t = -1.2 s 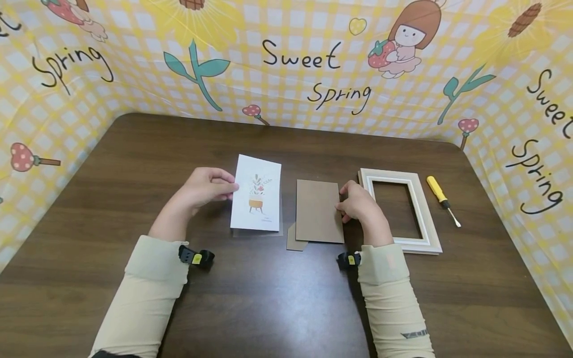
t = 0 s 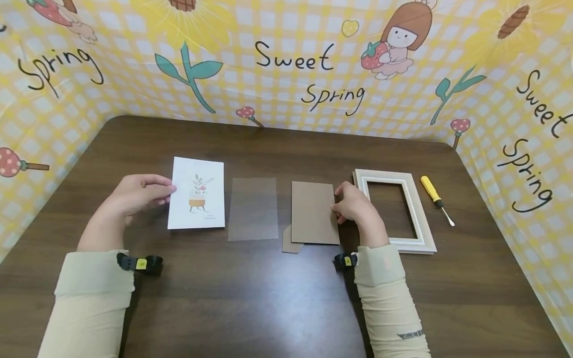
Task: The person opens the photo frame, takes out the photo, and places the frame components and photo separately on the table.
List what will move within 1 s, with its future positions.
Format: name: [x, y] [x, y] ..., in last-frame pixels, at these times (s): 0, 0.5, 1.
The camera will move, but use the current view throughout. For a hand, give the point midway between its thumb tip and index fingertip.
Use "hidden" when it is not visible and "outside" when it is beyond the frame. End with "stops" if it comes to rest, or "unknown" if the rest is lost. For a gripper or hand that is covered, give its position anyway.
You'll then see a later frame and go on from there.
white photo with plant illustration: [197, 194] [195, 198] [195, 205]

